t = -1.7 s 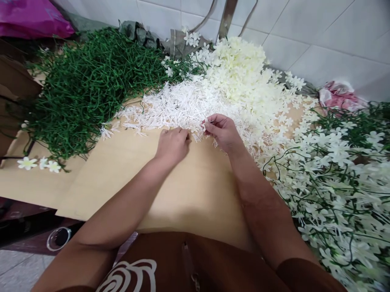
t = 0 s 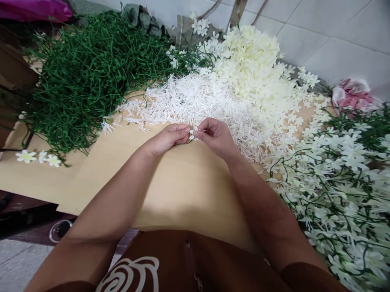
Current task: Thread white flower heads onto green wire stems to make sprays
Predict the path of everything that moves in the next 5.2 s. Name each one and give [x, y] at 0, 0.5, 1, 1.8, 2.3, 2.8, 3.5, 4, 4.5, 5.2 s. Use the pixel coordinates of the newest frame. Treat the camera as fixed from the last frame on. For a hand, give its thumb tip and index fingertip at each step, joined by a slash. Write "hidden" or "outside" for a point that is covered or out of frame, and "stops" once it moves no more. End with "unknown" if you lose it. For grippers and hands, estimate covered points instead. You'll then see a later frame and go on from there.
white flower head: hidden hidden hidden hidden hidden hidden hidden [230, 89] [198, 122] [198, 130]
left hand: [198, 129]/[182, 141] [202, 131]/[184, 140] [203, 132]/[188, 142] [203, 126]/[187, 138] [205, 130]/[190, 141] [207, 128]/[192, 142] [203, 127]/[200, 138] [199, 123]/[199, 129] [200, 121]/[193, 122] [197, 130]/[196, 128]
right hand: [190, 136]/[199, 133] [190, 136]/[198, 135] [192, 139]/[200, 136] [198, 132]/[199, 129] [194, 137]/[202, 134] [194, 135]/[202, 133] [257, 71]/[262, 72] [223, 90]/[225, 89] [203, 121]/[195, 125] [221, 134]/[219, 135]

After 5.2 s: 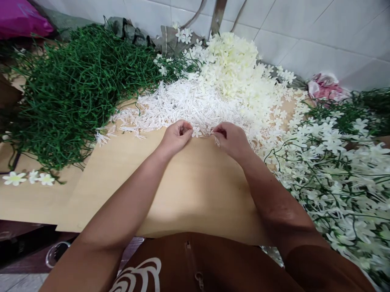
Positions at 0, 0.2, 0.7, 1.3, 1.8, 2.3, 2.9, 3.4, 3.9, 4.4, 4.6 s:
green wire stem: hidden hidden hidden hidden hidden hidden hidden hidden [149, 88] [195, 138] [194, 139]
white flower head: [193, 132] [193, 132] [193, 132] [195, 134] [197, 136] [199, 135] [197, 135] [198, 136] [203, 132] [201, 135] [199, 135]
left hand: [192, 132]/[191, 130] [192, 131]/[190, 130] [192, 131]/[190, 130] [193, 132]/[191, 131] [127, 113]/[140, 108] [131, 97]/[139, 99] [126, 92]/[129, 87] [145, 106]/[150, 107] [145, 78]/[152, 84] [200, 138]/[195, 144] [196, 140]/[193, 147]
right hand: [215, 134]/[213, 134] [210, 123]/[209, 123] [197, 130]/[197, 134] [196, 135]/[197, 135] [198, 135]/[200, 136] [197, 135]/[199, 136] [196, 136]/[199, 136] [196, 136]/[199, 135] [198, 131]/[203, 130] [202, 134]/[203, 134] [200, 134]/[202, 135]

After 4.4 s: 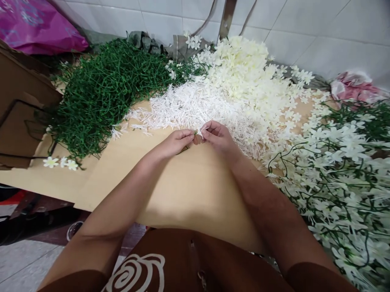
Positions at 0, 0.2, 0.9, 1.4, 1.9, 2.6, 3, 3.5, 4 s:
green wire stem: [195, 136] [194, 137] [193, 138] [192, 140] hidden hidden [195, 127] [184, 130] [182, 153]
white flower head: [200, 133] [199, 133] [198, 133] [197, 136] [196, 138] [194, 143] [209, 132] [204, 134] [192, 170]
left hand: [199, 137]/[195, 143] [196, 138]/[193, 145] [196, 138]/[191, 146] [198, 137]/[190, 146] [197, 140]/[188, 147] [198, 143]/[191, 149] [192, 133]/[187, 133] [184, 117]/[180, 124] [198, 146]/[191, 148]
right hand: [200, 132]/[203, 133] [199, 132]/[202, 134] [197, 134]/[201, 133] [192, 140]/[199, 136] [191, 140]/[198, 139] [190, 144]/[199, 143] [203, 127]/[210, 128] [199, 134]/[207, 133] [213, 140]/[210, 140]

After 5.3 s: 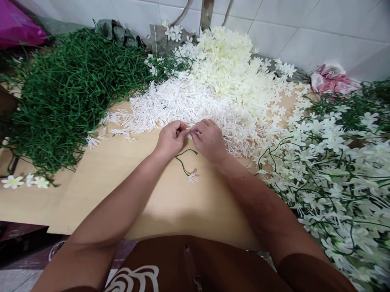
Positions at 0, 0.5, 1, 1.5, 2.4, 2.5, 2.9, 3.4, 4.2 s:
green wire stem: [179, 157] [179, 157] [183, 163] [168, 146] [173, 152] [173, 150] [176, 148] [179, 141] [173, 153]
white flower head: [193, 177] [193, 177] [193, 176] [179, 153] [181, 158] [177, 158] [176, 162] [181, 152] [178, 163]
white flower head: [189, 132] [190, 131] [197, 129] [191, 132] [187, 137] stops
left hand: [188, 130]/[186, 133] [191, 129]/[187, 129] [195, 153]/[193, 150] [178, 134]/[178, 134] [185, 138]/[183, 140] [184, 139]/[183, 142] [184, 141]/[181, 143] [188, 139]/[183, 140] [188, 139]/[182, 147]
right hand: [193, 130]/[192, 135] [189, 132]/[191, 127] [191, 127]/[198, 129] [190, 134]/[196, 133] [184, 140]/[192, 139] [184, 142]/[192, 140] [188, 141]/[191, 141] [186, 139]/[191, 138] [184, 143]/[192, 140]

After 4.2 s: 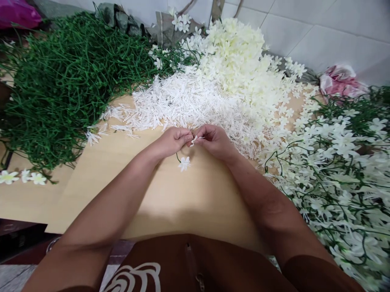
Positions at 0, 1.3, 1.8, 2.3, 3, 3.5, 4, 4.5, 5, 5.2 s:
white flower head: hidden hidden hidden hidden [205, 79] [204, 98] [184, 133] stops
left hand: [194, 138]/[187, 147] [194, 131]/[194, 139] [193, 131]/[193, 140] [187, 119]/[185, 122] [191, 124]/[191, 123] [191, 121]/[190, 116] [187, 116]/[182, 122] [187, 119]/[183, 125] [187, 116]/[182, 119] [189, 119]/[182, 120]
right hand: [191, 144]/[199, 140] outside [190, 90]/[186, 92] [191, 123]/[190, 127] [205, 80]/[206, 82] [197, 94]/[205, 95] [183, 117]/[191, 117] [184, 119]/[190, 121] [182, 120]/[191, 119] [179, 123]/[190, 117]

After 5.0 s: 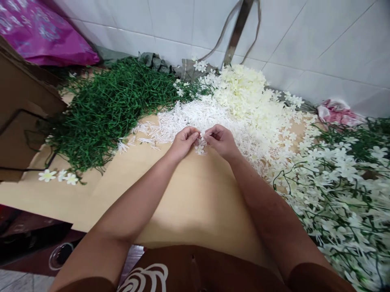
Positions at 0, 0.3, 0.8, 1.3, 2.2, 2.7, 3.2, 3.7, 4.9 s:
white flower head: [200, 147] [200, 148] [199, 148] [200, 151] [209, 149] [208, 149] [205, 155] [205, 153] [208, 151]
left hand: [204, 133]/[199, 136] [205, 136]/[198, 137] [150, 112]/[155, 109] unknown
right hand: [200, 136]/[207, 137] [198, 139]/[206, 134] [198, 143]/[205, 142] [199, 144]/[203, 142] [210, 151]/[212, 150] [209, 151]/[211, 151] [201, 158]/[208, 155] [201, 155]/[208, 153] [209, 149]/[214, 149]

